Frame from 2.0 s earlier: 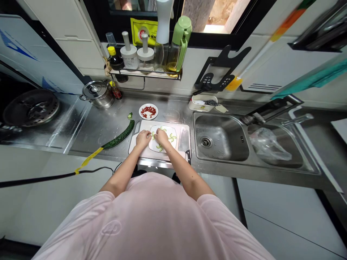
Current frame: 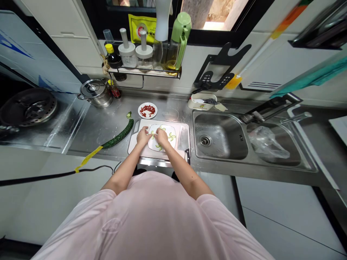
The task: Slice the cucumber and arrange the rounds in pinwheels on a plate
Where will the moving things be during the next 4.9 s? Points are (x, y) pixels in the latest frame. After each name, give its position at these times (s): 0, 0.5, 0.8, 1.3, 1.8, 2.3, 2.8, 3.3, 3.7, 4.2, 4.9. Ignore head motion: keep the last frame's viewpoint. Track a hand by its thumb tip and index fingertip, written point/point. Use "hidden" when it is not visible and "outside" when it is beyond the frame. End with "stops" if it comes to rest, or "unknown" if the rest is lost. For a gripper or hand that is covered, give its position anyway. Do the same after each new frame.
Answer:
red chili ring: hidden hidden hidden hidden hidden hidden hidden hidden (149, 110) (156, 115) (163, 120)
left hand: (151, 135)/(148, 128) (151, 134)/(148, 128) (150, 133)/(147, 127) (142, 132)/(142, 130) (142, 119)/(142, 118) (148, 115)/(150, 113) (149, 114)/(150, 113) (152, 113)/(152, 114) (151, 112)/(151, 112) (158, 115)/(157, 113) (163, 124)/(163, 120)
right hand: (155, 134)/(157, 133) (155, 134)/(156, 133) (156, 134)/(156, 133) (157, 132)/(156, 131) (169, 137)/(168, 137) (171, 137)/(171, 138) (174, 137)/(173, 137) (175, 136)/(175, 137) (175, 135)/(175, 136) (172, 126)/(171, 127) (165, 123)/(164, 123)

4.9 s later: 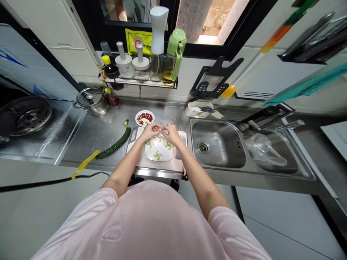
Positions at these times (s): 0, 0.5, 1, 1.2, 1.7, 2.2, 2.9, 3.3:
red chili ring: (160, 129) (161, 131) (160, 136) stops

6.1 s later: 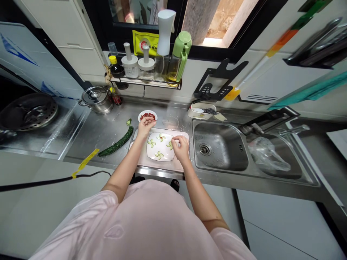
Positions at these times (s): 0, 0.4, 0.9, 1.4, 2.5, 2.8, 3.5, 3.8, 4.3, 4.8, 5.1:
red chili ring: (153, 121) (165, 129) (167, 131) (166, 135) (170, 145) stops
left hand: (157, 122)/(153, 119) (165, 131)/(163, 126) (167, 133)/(165, 129) (166, 139)/(166, 134) (166, 147)/(171, 146) (168, 147)/(171, 147) (167, 147)/(171, 146) (167, 147)/(171, 147) (167, 145)/(170, 143) (155, 131)/(156, 129) (143, 124)/(143, 122)
right hand: (173, 140)/(172, 141) (170, 131)/(169, 131) (169, 131)/(168, 132) (175, 136)/(174, 137) (173, 145)/(172, 146) (173, 145)/(172, 146) (174, 145)/(174, 144) (173, 145)/(173, 145) (175, 144)/(174, 144) (177, 141)/(178, 135) (175, 144)/(175, 139)

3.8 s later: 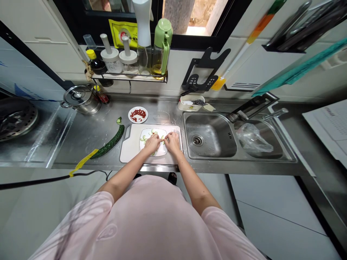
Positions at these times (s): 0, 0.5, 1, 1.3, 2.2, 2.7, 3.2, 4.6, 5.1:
red chili ring: hidden hidden hidden hidden hidden hidden hidden (133, 119) (141, 120)
left hand: (160, 142)/(164, 141) (159, 140)/(162, 138) (146, 127)/(147, 125) (133, 122)/(133, 119) (130, 118)/(131, 116) (131, 118)/(131, 118) (133, 114)/(133, 114) (133, 118)/(133, 120) (142, 120)/(143, 120)
right hand: (165, 139)/(165, 139) (167, 138)/(166, 138) (168, 135)/(169, 129) (166, 138)/(166, 134) (165, 140)/(165, 136) (165, 140)/(165, 136) (163, 140)/(163, 136) (163, 139)/(162, 136) (160, 134)/(159, 133)

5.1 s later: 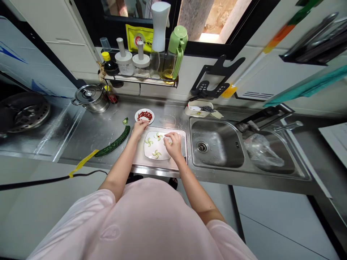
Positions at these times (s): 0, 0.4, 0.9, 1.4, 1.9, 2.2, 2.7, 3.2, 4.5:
red chili ring: (148, 122) (155, 129) (159, 134) (158, 138) (159, 140) (156, 139) (156, 149) (156, 153) (156, 153)
left hand: (149, 122)/(149, 122) (155, 130)/(155, 130) (157, 135)/(158, 135) (157, 138)/(158, 139) (157, 140)/(158, 139) (154, 141)/(155, 138) (154, 149)/(155, 147) (154, 152)/(155, 150) (155, 152)/(155, 151)
right hand: (166, 138)/(165, 137) (163, 134)/(162, 133) (161, 136)/(160, 135) (160, 139)/(160, 139) (161, 140)/(160, 141) (161, 143)/(160, 144) (159, 153)/(159, 153) stops

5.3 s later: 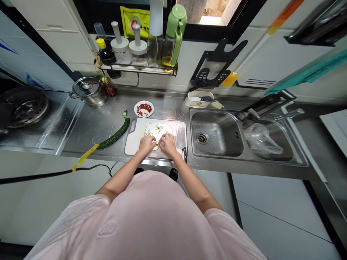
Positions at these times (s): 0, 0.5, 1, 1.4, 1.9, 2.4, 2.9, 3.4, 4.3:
red chili ring: hidden hidden hidden hidden hidden hidden hidden (138, 114) (149, 114)
left hand: (155, 142)/(155, 141) (156, 144)/(156, 142) (156, 144)/(155, 142) (155, 141)/(154, 140) (142, 124)/(142, 123) (139, 117)/(138, 114) (139, 115)/(138, 114) (137, 113)/(137, 113) (151, 113)/(151, 114)
right hand: (160, 143)/(160, 143) (159, 144)/(159, 144) (159, 143)/(159, 144) (160, 142)/(160, 142) (164, 141)/(164, 142) (166, 142)/(166, 143) (167, 142)/(167, 143) (167, 142)/(167, 142) (163, 126)/(162, 126)

